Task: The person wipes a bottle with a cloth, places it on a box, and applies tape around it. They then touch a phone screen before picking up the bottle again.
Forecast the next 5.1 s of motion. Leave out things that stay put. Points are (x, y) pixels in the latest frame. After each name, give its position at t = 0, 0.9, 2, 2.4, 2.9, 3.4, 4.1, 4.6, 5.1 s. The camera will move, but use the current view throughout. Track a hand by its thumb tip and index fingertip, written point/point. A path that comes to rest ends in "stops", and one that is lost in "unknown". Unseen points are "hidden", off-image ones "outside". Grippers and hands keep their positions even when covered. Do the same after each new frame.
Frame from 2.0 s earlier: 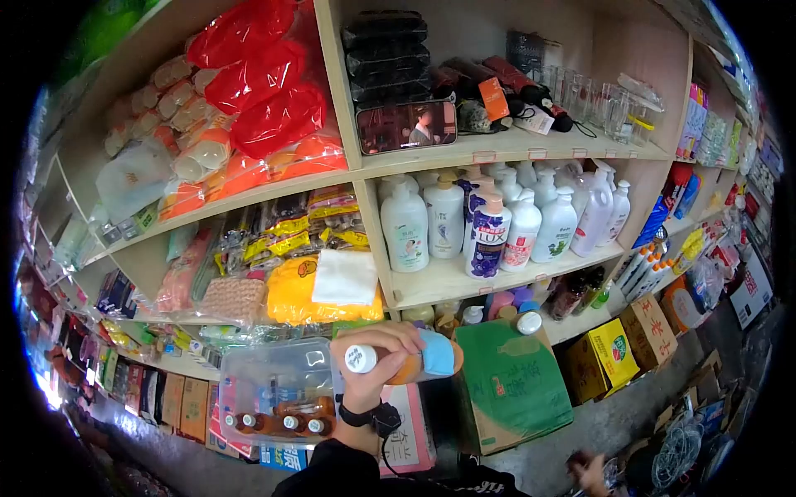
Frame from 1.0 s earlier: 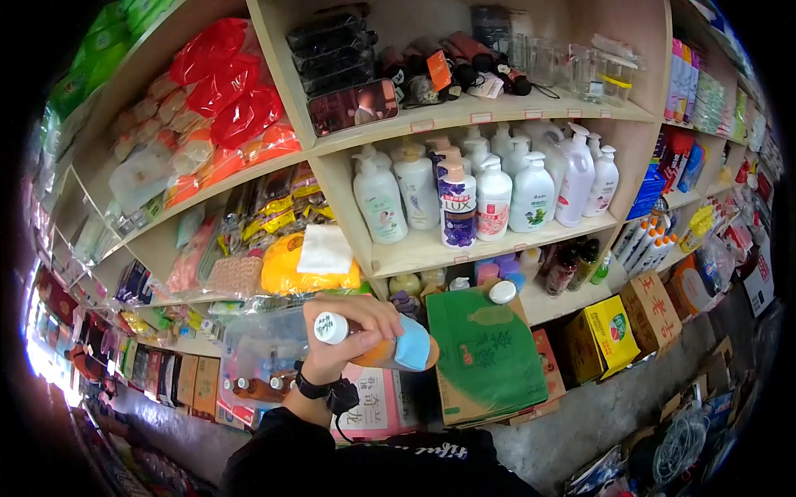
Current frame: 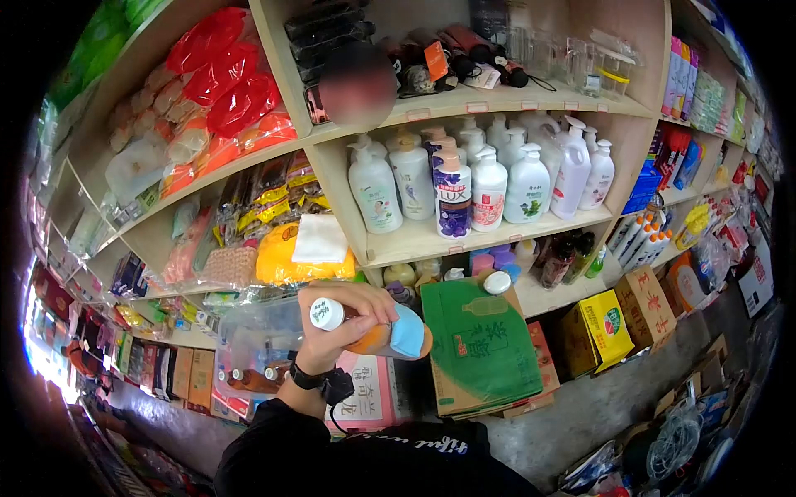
amber drink bottle with white cap: (376, 333) (389, 345) (429, 351) (450, 357) (460, 359) (465, 355) stops
light blue cloth: (407, 332) (414, 341) (455, 358) (462, 359) (466, 360) (471, 353) stops
left hand: (371, 318)/(371, 320) (376, 322)/(379, 323) (420, 345)/(421, 316) (426, 373)/(431, 337) (457, 382)/(460, 322) (463, 377)/(462, 332) (469, 369)/(460, 335) stops
right hand: (528, 444)/(529, 443) (547, 461)/(542, 456) (431, 372)/(446, 311) (460, 369)/(451, 324) (458, 376)/(459, 335) (462, 372)/(472, 332) stops

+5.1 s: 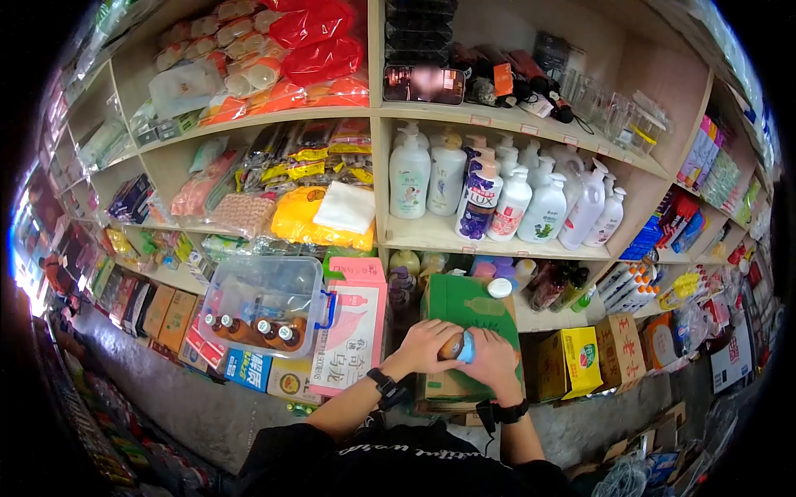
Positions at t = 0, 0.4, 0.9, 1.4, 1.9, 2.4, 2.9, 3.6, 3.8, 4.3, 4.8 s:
light blue cloth: (466, 348) (467, 348) (467, 346) (469, 347) (470, 344) (469, 343) (511, 354) (499, 347) stops
left hand: (461, 360)/(461, 327) (438, 344)/(437, 313) (314, 450)/(312, 438) (451, 327)/(446, 322) (474, 337)/(473, 321) (472, 342)/(472, 324) (473, 342)/(472, 333) stops
right hand: (455, 358)/(470, 328) (450, 359)/(472, 329) (449, 359)/(472, 329) (448, 359)/(473, 328) (462, 351)/(472, 330) (465, 351)/(473, 336) (485, 358)/(509, 338) (479, 341)/(501, 335) stops

